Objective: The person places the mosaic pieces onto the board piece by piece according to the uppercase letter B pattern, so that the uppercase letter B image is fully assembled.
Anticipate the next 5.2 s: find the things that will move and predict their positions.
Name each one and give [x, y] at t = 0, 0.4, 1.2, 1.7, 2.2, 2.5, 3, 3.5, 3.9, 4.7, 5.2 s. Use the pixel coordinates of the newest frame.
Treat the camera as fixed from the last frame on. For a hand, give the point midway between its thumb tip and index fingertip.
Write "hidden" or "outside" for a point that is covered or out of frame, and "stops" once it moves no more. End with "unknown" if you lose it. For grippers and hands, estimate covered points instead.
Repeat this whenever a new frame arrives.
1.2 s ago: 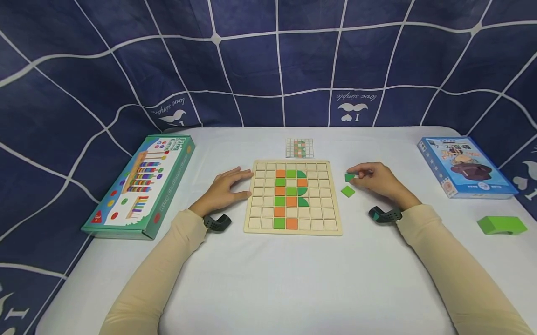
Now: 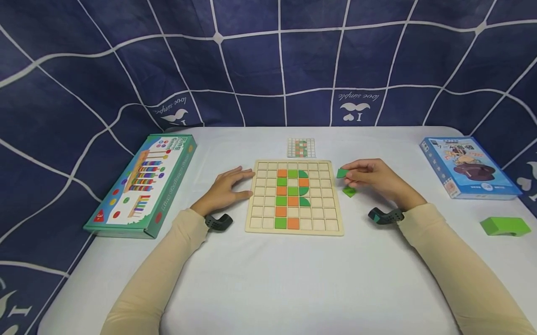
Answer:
dark green quarter-circle mosaic piece: [341, 173] [326, 190] [307, 222] stops
right hand: [343, 175] [330, 191] [309, 223] [306, 225] [308, 225] [308, 224] [327, 194] [353, 180] [356, 183] [354, 193] [352, 189]

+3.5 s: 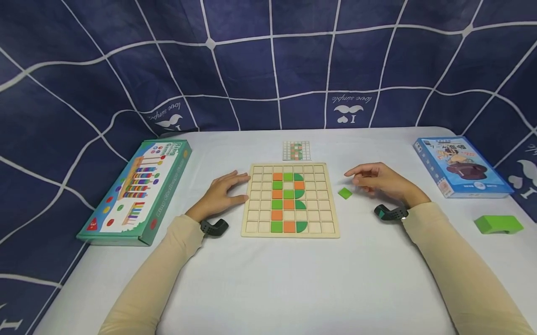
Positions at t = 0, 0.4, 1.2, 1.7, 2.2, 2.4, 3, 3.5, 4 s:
light green square mosaic piece: [345, 193] [345, 193] [344, 193] [343, 188] [328, 191] [322, 194] [303, 203] [302, 214] [301, 215]
right hand: [348, 181] [351, 184] [349, 194] [347, 191] [331, 194] [324, 197] [307, 207] [305, 217] [304, 218]

